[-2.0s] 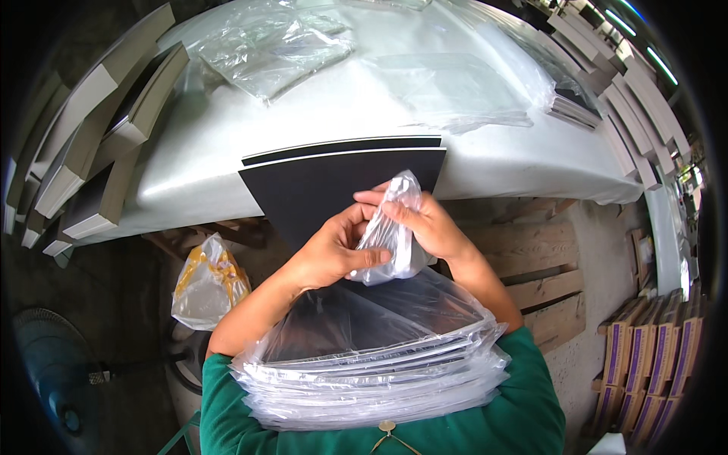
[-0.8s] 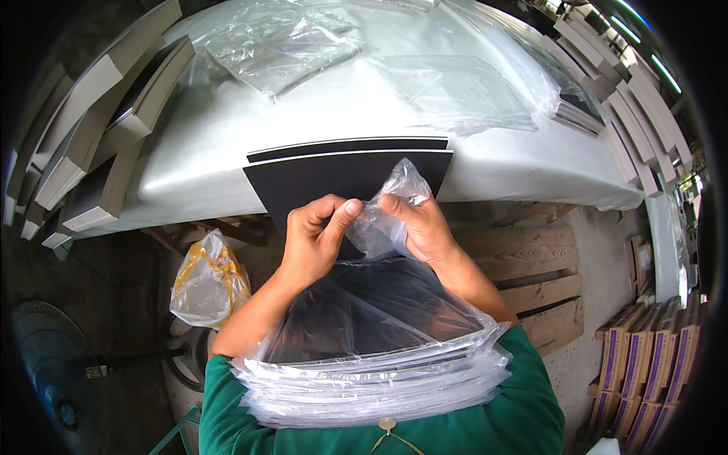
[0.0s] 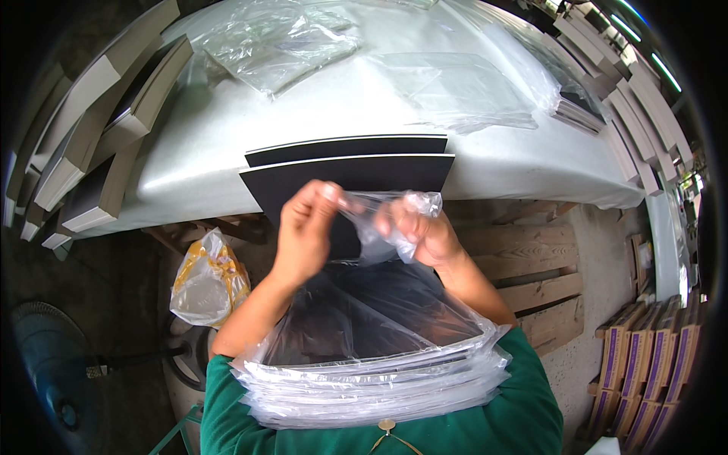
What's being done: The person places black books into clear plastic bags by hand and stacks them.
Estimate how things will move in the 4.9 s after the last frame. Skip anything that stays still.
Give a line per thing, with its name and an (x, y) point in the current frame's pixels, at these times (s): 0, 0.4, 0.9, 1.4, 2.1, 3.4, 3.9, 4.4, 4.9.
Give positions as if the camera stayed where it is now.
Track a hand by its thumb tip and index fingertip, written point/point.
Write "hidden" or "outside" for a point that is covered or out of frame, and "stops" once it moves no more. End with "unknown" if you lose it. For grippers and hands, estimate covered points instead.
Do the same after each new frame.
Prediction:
black book with white back: (347, 188) (347, 188) (347, 188) (339, 222) (350, 278) (354, 271) (360, 305) stops
clear plastic bag: (387, 222) (367, 228) (404, 255) (338, 202) (350, 260) (353, 277) (360, 308) stops
clear plastic bag: hidden hidden hidden (400, 250) (470, 236) (439, 232) (385, 204) (386, 230) (391, 235)
left hand: (327, 188)/(339, 205) (279, 200)/(304, 211) (310, 267)/(324, 265) (248, 221)/(243, 163) (266, 249)/(276, 244) (333, 260)/(333, 244) (358, 209)/(361, 221) (345, 199)/(358, 209) (327, 197)/(348, 217)
right hand: (404, 220)/(394, 222) (452, 236)/(446, 226) (479, 223)/(462, 199) (456, 193)/(442, 158) (471, 248)/(459, 222) (445, 209)/(395, 192) (390, 202)/(382, 196) (409, 203)/(402, 204) (414, 220)/(396, 207)

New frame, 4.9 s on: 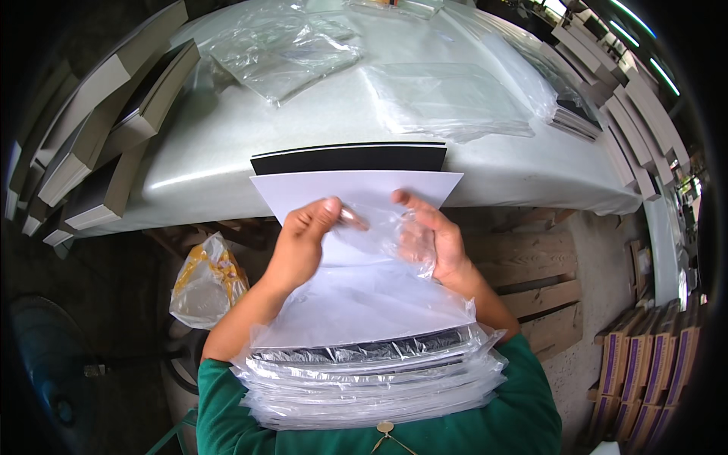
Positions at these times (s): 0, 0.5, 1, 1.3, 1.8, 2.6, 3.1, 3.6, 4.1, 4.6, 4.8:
black book with white back: (355, 207) (355, 207) (355, 207) (362, 234) (343, 220) (343, 262) (354, 294) (371, 302) stops
clear plastic bag: (392, 237) (389, 247) (400, 243) (366, 245) (338, 209) (349, 259) (359, 295) (375, 294) stops
bunch of clear plastic bags: (446, 100) (446, 100) (446, 100) (446, 100) (446, 100) (446, 100) (446, 100) (460, 102) (448, 100) (424, 83) (442, 67)
left hand: (331, 201)/(350, 221) (319, 273)/(332, 267) (311, 278)/(331, 273) (287, 269)/(283, 246) (249, 196)/(253, 192) (289, 258)/(291, 260) (297, 260)/(302, 260) (265, 251)/(269, 236) (333, 310)/(345, 289) stops
right hand: (414, 225)/(396, 212) (470, 209)/(454, 225) (489, 233)/(452, 189) (471, 226)/(472, 211) (469, 218)/(457, 172) (422, 250)/(417, 244) (415, 248)/(419, 242) (428, 102)/(423, 93) (431, 70)/(423, 72) (412, 48)/(414, 49) (435, 8)/(453, 8)

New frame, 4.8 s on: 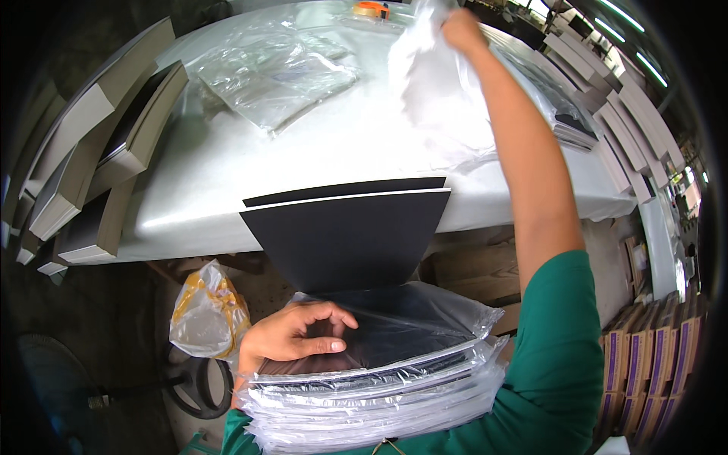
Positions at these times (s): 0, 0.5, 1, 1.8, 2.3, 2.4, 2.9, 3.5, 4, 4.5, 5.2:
bunch of clear plastic bags: (438, 85) (463, 44) (466, 213) (332, 195) (393, 214) (386, 234) (367, 266) (426, 237) (395, 261) (388, 270) (389, 278)
left hand: (341, 347)/(352, 327) (345, 356)/(356, 331) (504, 337)/(357, 55) (213, 133)/(228, 116) (293, 239)/(212, 181) (331, 257)/(245, 169) (449, 312)/(455, 268) (335, 235)/(326, 215) (371, 250)/(374, 261) (373, 261)/(368, 263) (377, 264)/(374, 273)
right hand: (430, 24)/(448, 22) outside unknown

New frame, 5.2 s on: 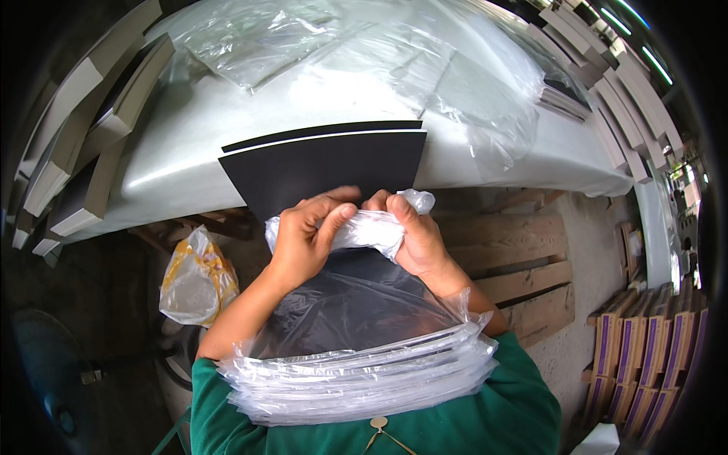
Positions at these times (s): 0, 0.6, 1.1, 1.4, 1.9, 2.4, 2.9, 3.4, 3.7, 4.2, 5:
black book with white back: (326, 179) (326, 179) (326, 179) (326, 179) (319, 215) (336, 251) (359, 288) (323, 273) (336, 306) stops
bunch of clear plastic bags: (364, 227) (373, 208) (405, 245) (423, 235) (405, 244) (447, 240) (488, 226) (520, 215) (409, 228) (372, 216) (371, 217)
clear plastic bag: hidden hidden (354, 235) (329, 205) (317, 222) (338, 247) (359, 292) (323, 276) (336, 310) stops
left hand: (349, 210)/(347, 221) (277, 233)/(278, 215) (265, 289)/(279, 290) (253, 253)/(253, 220) (238, 224)/(231, 195) (250, 263)/(248, 267) (286, 256)/(285, 256) (254, 267)/(271, 253) (378, 247)/(364, 212) (339, 211)/(339, 209) (329, 218)/(330, 225)
right hand: (398, 199)/(377, 217) (448, 186)/(430, 197) (477, 207)/(453, 199) (466, 173)/(475, 146) (454, 191)/(437, 166) (465, 227)/(462, 200) (402, 246)/(398, 240) (550, 173)/(550, 155) (407, 188)/(348, 169) (363, 208)/(361, 190) (358, 203)/(353, 200)

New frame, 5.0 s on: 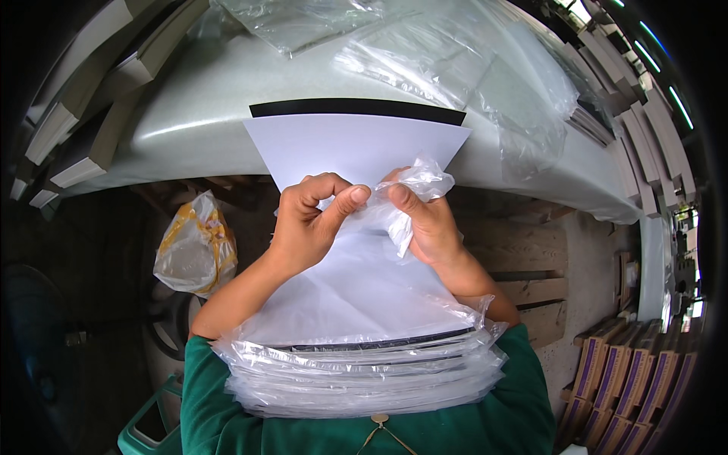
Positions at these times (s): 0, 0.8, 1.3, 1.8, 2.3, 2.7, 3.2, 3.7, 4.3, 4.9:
black book with white back: (353, 159) (353, 159) (353, 159) (355, 177) (351, 257) (346, 259) (368, 292) stops
bunch of clear plastic bags: (404, 202) (416, 230) (471, 243) (441, 214) (475, 262) (448, 224) (396, 198) (398, 192) (373, 206) (424, 242)
clear plastic bag: hidden (361, 205) (407, 217) (352, 157) (351, 260) (346, 263) (370, 295) stops
clear plastic bag: hidden hidden hidden hidden hidden hidden hidden hidden (364, 176) (396, 200)
left hand: (360, 197)/(359, 205) (334, 207)/(347, 210) (290, 283)/(305, 272) (257, 147)/(262, 142) (283, 217)/(286, 215) (290, 233)/(290, 230) (373, 148)/(379, 157) (361, 161)/(363, 160) (335, 151)/(341, 180) (289, 195)/(299, 197)
right hand: (394, 186)/(387, 182) (447, 227)/(431, 220) (516, 219)/(476, 169) (477, 177)/(470, 137) (416, 235)/(411, 228) (458, 201)/(455, 192) (410, 163)/(382, 137) (402, 165)/(395, 151) (408, 196)/(416, 182) (477, 188)/(463, 194)

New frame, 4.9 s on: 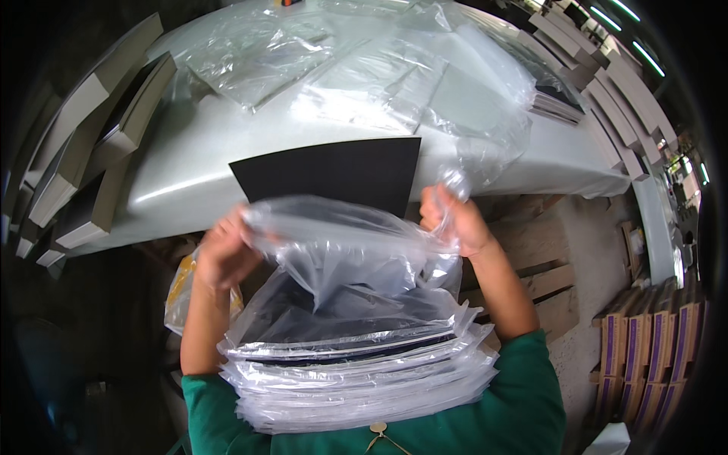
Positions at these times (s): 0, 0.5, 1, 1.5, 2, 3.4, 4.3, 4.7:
black book with white back: (330, 182) (330, 182) (315, 211) (337, 254) (343, 296) stops
bunch of clear plastic bags: (398, 262) (414, 260) (406, 235) (437, 244) (423, 240) (363, 217) (336, 258) (337, 248)
clear plastic bag: (339, 233) (303, 247) (307, 206) (335, 251) (343, 300) stops
left hand: (265, 241)/(275, 241) (195, 219)/(216, 209) (240, 213)/(229, 178) (254, 254)/(263, 245) (282, 269)/(279, 266) (316, 196)/(318, 199) (239, 211)/(256, 228) (215, 255)/(218, 230)
right hand: (438, 201)/(427, 210) (424, 259)/(402, 247) (436, 183)/(417, 154) (432, 233)/(412, 223) (414, 226)/(409, 226) (361, 193)/(350, 179) (418, 258)/(398, 236) (423, 177)/(430, 158)

